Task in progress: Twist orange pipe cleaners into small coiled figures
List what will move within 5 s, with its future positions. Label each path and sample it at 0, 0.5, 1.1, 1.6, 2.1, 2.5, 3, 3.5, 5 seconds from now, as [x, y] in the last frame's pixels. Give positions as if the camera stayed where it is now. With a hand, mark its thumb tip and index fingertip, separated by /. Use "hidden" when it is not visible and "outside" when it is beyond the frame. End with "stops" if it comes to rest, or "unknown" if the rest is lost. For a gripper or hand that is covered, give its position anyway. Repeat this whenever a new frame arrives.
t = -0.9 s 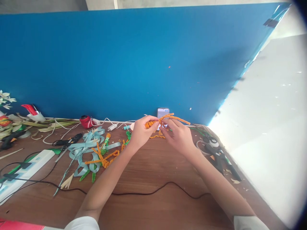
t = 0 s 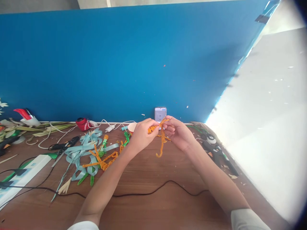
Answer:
coiled orange pipe cleaner figure: [158, 126] [157, 119] [158, 122] [158, 123] [156, 124] [156, 123] [160, 122] [161, 121] [158, 129]
left hand: [158, 127]/[161, 128] [157, 121]/[156, 123] [158, 120]/[155, 128] [159, 121]/[159, 128] [160, 124]/[161, 123] [159, 125]/[158, 123] [160, 127]/[162, 127] [160, 128]/[164, 126] [160, 125]/[158, 126]
right hand: [165, 123]/[167, 119] [165, 122]/[166, 119] [166, 127]/[157, 118] [169, 129]/[158, 123] [163, 126]/[162, 122] [161, 125]/[161, 125] [163, 125]/[163, 126] [163, 122]/[165, 124] [161, 126]/[160, 127]

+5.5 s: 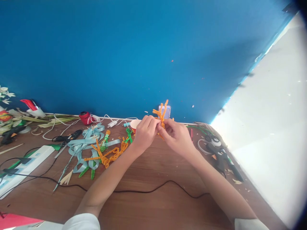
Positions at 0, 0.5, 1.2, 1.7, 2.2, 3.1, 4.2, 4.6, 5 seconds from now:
left hand: [159, 123]/[159, 126] [159, 125]/[158, 127] [163, 124]/[163, 126] [165, 122]/[163, 122] [163, 124]/[157, 129] [166, 124]/[165, 134] [162, 122]/[161, 128] [163, 123]/[162, 125] [164, 124]/[162, 120]
right hand: [160, 126]/[163, 130] [168, 128]/[169, 133] [169, 122]/[168, 124] [173, 121]/[171, 124] [174, 120]/[172, 122] [171, 122]/[170, 127] [166, 122]/[164, 121] [166, 124]/[163, 120] [169, 123]/[162, 120]

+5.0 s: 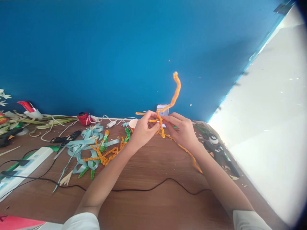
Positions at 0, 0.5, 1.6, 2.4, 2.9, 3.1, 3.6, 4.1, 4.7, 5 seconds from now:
coiled orange pipe cleaner figure: [160, 119] [162, 121] [165, 124] [163, 124] [164, 126] [164, 125] [166, 123] [165, 122] stops
right hand: [166, 122]/[160, 119] [164, 123]/[161, 122] [169, 120]/[168, 125] [171, 123]/[167, 125] [173, 127]/[168, 132] [173, 127]/[168, 132] [167, 125]/[166, 121] [169, 122]/[168, 125] [168, 122]/[167, 123] [167, 125]/[166, 124]

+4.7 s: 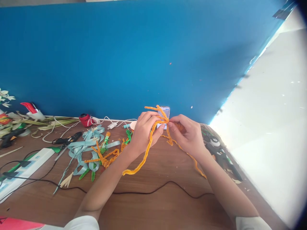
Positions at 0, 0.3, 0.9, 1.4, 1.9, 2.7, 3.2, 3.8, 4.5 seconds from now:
left hand: [163, 125]/[164, 122] [166, 125]/[165, 125] [160, 124]/[160, 127] [162, 123]/[160, 124] [162, 123]/[161, 124] [158, 122]/[160, 115] [166, 129]/[165, 126] [162, 127]/[162, 129] [166, 128]/[163, 131]
right hand: [170, 124]/[169, 125] [168, 127]/[168, 126] [165, 129]/[164, 127] [166, 128]/[165, 127] [169, 125]/[169, 122] [171, 124]/[167, 116] [170, 127]/[170, 125] [167, 129]/[172, 131] [167, 128]/[166, 121]

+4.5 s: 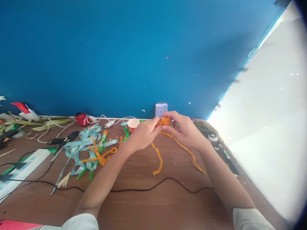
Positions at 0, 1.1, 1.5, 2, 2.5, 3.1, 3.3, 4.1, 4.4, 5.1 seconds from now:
coiled orange pipe cleaner figure: [163, 122] [160, 127] [162, 125] [160, 122] [160, 123] [160, 123] [160, 121] [159, 122] [159, 120] [157, 130]
left hand: [163, 125]/[159, 129] [163, 125]/[160, 132] [161, 126]/[155, 132] [162, 123]/[155, 132] [159, 126]/[157, 132] [156, 127]/[153, 131] [158, 124]/[154, 130] [160, 124]/[157, 130] [160, 122]/[160, 127] [161, 120]/[160, 128]
right hand: [164, 125]/[162, 118] [164, 126]/[164, 128] [170, 121]/[168, 124] [164, 123]/[163, 122] [162, 123]/[164, 125] [163, 122]/[165, 125] [164, 121]/[166, 123] [162, 121]/[160, 119] [163, 119]/[161, 121] [161, 122]/[163, 130]

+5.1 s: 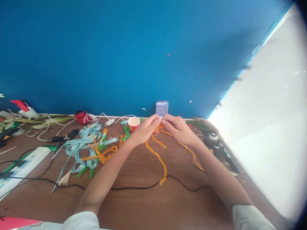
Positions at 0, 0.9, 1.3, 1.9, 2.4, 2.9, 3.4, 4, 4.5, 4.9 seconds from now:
coiled orange pipe cleaner figure: [158, 128] [162, 123] [160, 123] [163, 124] [161, 122] [161, 122] [163, 123] [161, 122] stops
left hand: [162, 119]/[161, 127] [159, 124]/[158, 129] [164, 122]/[159, 129] [164, 120]/[163, 129] [164, 119]/[161, 129] [162, 119]/[160, 127] [164, 124]/[160, 131] [164, 121]/[162, 127] [161, 121]/[158, 126] [164, 123]/[162, 126]
right hand: [162, 121]/[164, 128] [164, 116]/[172, 122] [164, 117]/[168, 123] [166, 118]/[170, 123] [165, 122]/[167, 120] [165, 118]/[163, 122] [171, 112]/[171, 118] [168, 122]/[162, 121] [167, 113]/[172, 124] [170, 110]/[176, 120]

